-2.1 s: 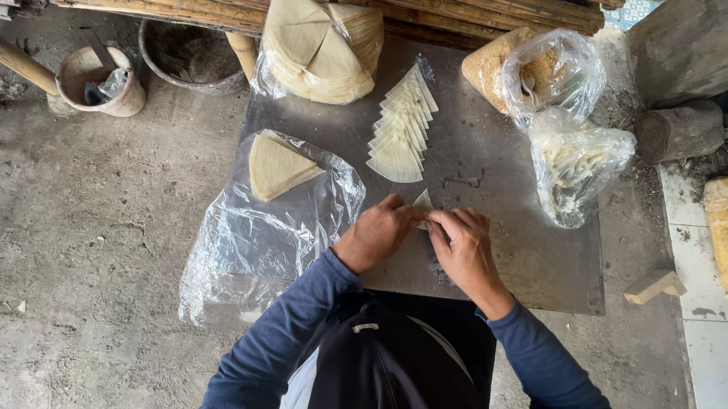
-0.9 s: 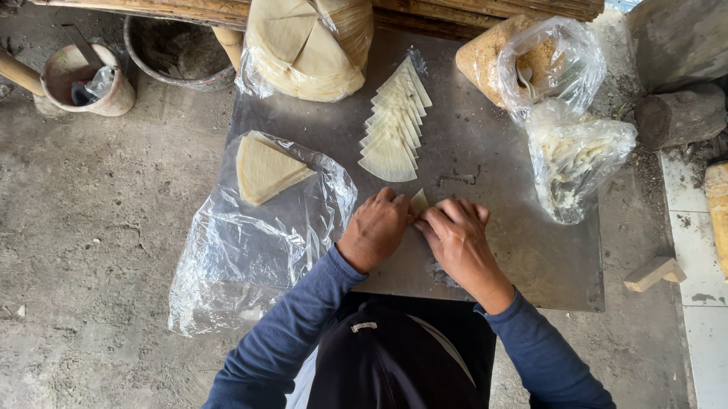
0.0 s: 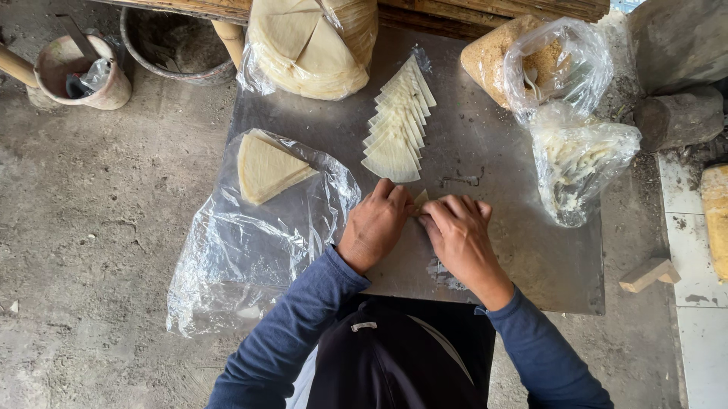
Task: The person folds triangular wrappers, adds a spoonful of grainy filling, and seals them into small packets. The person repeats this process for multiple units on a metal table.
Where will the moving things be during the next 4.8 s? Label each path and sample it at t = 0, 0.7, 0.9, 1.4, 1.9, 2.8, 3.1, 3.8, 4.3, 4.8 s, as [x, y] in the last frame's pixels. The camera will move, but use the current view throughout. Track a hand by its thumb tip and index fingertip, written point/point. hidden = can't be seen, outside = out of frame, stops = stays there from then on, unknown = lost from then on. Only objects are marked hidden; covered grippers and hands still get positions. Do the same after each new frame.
triangular pastry wrapper: [419, 206] [422, 199] [422, 198] [420, 213] [416, 206] [415, 301] hidden hidden hidden hidden
triangular pastry wrapper: [392, 162] [392, 162] [392, 162] [392, 162] [392, 162] [392, 162] [392, 162] [399, 151] [457, 156] [427, 214]
left hand: [408, 207]/[404, 201] [410, 205]/[413, 193] [403, 207]/[414, 189] [404, 222]/[415, 206] [397, 220]/[410, 200] [374, 176]/[362, 166] [379, 170]/[370, 163] [389, 158]/[384, 153] [393, 167]/[396, 160] [417, 226]/[407, 204]
right hand: [424, 220]/[423, 213] [430, 209]/[427, 197] [429, 209]/[430, 200] [431, 222]/[428, 210] [419, 224]/[428, 192] [424, 310]/[422, 299] [407, 317]/[403, 295] [411, 139]/[412, 134] [455, 179]/[450, 169] [431, 252]/[429, 237]

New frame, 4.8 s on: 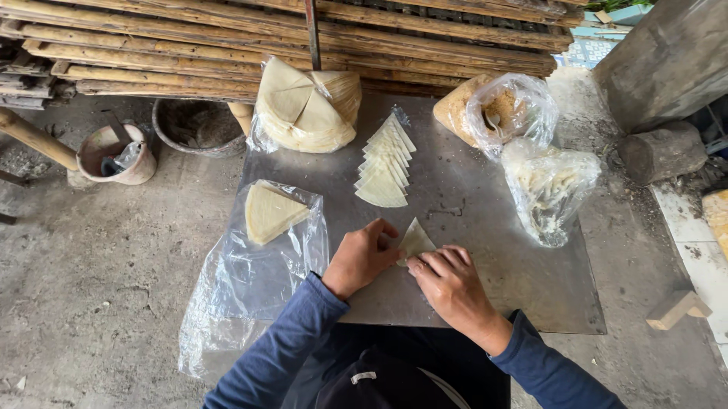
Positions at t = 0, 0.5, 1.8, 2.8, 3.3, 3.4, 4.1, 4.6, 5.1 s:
white plastic spoon: [493, 124] [495, 128] [513, 120] [459, 211] [425, 253] [423, 254] [415, 258] [513, 153] [481, 125]
right hand: [416, 274]/[412, 260] [498, 144]/[504, 133] [531, 124]/[525, 123] [492, 218]/[487, 212] [456, 266]/[452, 256] [454, 275]/[447, 265] [441, 279]/[435, 270] [546, 178]/[540, 175] [454, 255]/[450, 237]

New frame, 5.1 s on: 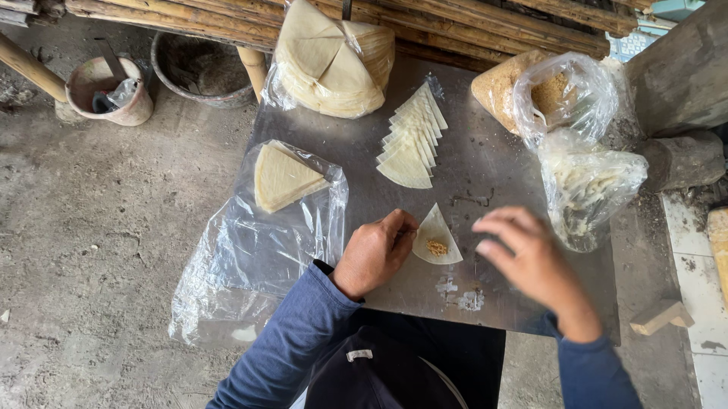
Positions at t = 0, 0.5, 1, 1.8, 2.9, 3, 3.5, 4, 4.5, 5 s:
triangular pastry wrapper: [436, 240] [433, 239] [431, 236] [434, 226] [432, 217] [433, 217] [432, 215] [433, 213] [434, 210] [426, 195]
left hand: [413, 237]/[412, 227] [418, 242]/[417, 233] [427, 244]/[422, 234] [426, 247]/[428, 235] [425, 234]/[422, 225] [426, 231]/[422, 224] [426, 226]/[424, 216] [422, 219]/[420, 211] [423, 213]/[419, 207] [404, 205]/[414, 182]
right hand: [479, 248]/[478, 229] [456, 258]/[451, 244] [439, 256]/[439, 243] [438, 257]/[438, 241] [434, 234]/[436, 228] [437, 234]/[434, 227] [437, 231]/[435, 222] [434, 228]/[434, 213] [441, 219]/[445, 205] [421, 217]/[438, 180]

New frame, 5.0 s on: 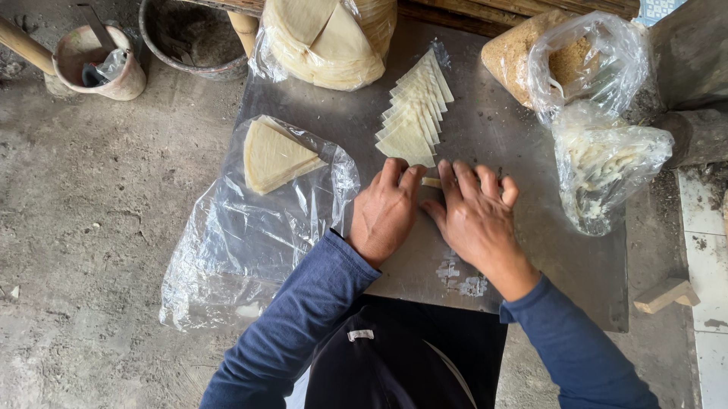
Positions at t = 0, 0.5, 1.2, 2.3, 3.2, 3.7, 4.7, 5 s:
triangular pastry wrapper: [431, 182] [440, 181] [407, 359] hidden hidden hidden hidden hidden
triangular pastry wrapper: [406, 147] [406, 147] [406, 147] [435, 132] [431, 200] [430, 204] [426, 202] [423, 202]
white plastic spoon: [556, 86] [556, 86] [556, 86] [556, 86] [556, 86] [559, 86] [594, 89] [512, 150]
left hand: [407, 193]/[419, 167] [386, 175]/[390, 148] [396, 150]/[389, 146] [398, 142]/[390, 137] [412, 199]/[407, 172] [411, 206]/[410, 175] [405, 199]/[404, 179] [402, 197]/[400, 177]
right hand: [426, 205]/[445, 166] [446, 186]/[446, 171] [415, 367]/[413, 358] [443, 127]/[442, 122] [553, 124]/[563, 105] [563, 98]/[572, 92] [622, 107]/[616, 101] [547, 165]/[540, 160]

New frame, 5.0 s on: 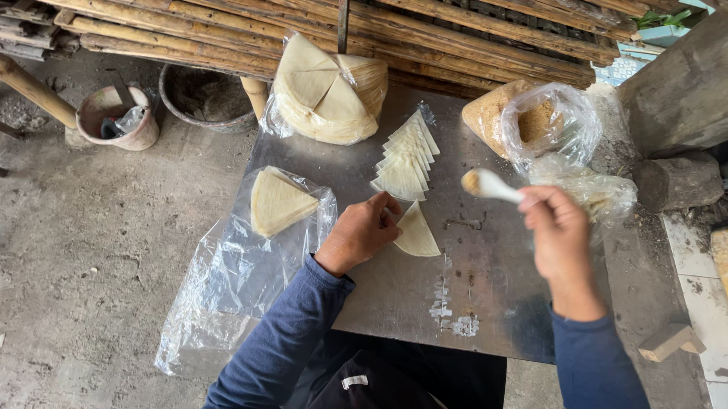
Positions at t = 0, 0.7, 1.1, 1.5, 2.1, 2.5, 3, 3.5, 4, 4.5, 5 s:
white plastic spoon: [494, 187] [427, 235] [425, 238] [453, 227] [543, 133] stops
left hand: [396, 231]/[394, 212] [391, 229]/[389, 215] [389, 227]/[390, 214] [391, 227]/[390, 214] [398, 220]/[398, 211] [399, 234]/[400, 222] [406, 235]/[403, 221] [407, 236]/[404, 224] [409, 241]/[408, 230] [410, 243]/[411, 233] [416, 259]/[419, 234]
right hand: [526, 201]/[520, 196] [459, 251]/[451, 240] [454, 258]/[446, 247] [476, 247]/[480, 239] [488, 206]/[489, 188] [440, 250]/[438, 241] [441, 239]/[435, 229] [438, 254]/[438, 246] [443, 249]/[436, 238] [428, 247]/[428, 235] [430, 257]/[424, 241]

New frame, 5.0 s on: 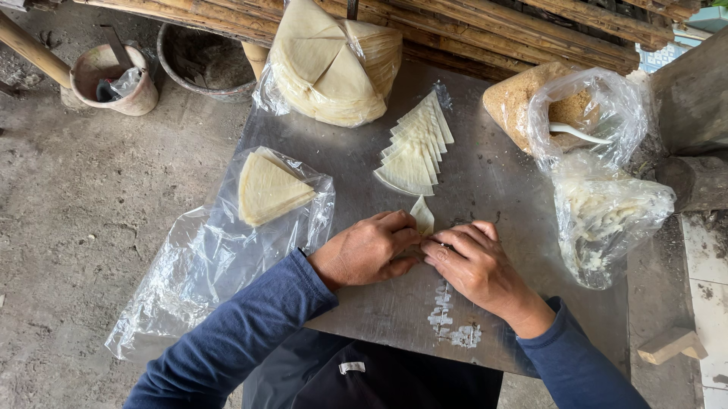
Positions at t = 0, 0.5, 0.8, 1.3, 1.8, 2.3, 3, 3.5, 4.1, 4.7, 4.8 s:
left hand: [415, 265]/[421, 238] [412, 267]/[420, 237] [412, 255]/[416, 239] [409, 249]/[409, 236] [409, 238]/[407, 218] [411, 243]/[407, 230] [411, 231]/[407, 218] [405, 223]/[402, 215] [408, 220]/[411, 205] [406, 232]/[411, 218] [403, 230]/[414, 207]
right hand: [431, 262]/[426, 245] [431, 256]/[426, 242] [430, 259]/[425, 245] [431, 248]/[427, 240] [427, 239]/[428, 227] [422, 242]/[423, 236] [417, 242]/[422, 229] [421, 235]/[422, 221] [426, 227]/[425, 216] [422, 243]/[425, 227] [417, 246]/[425, 217]

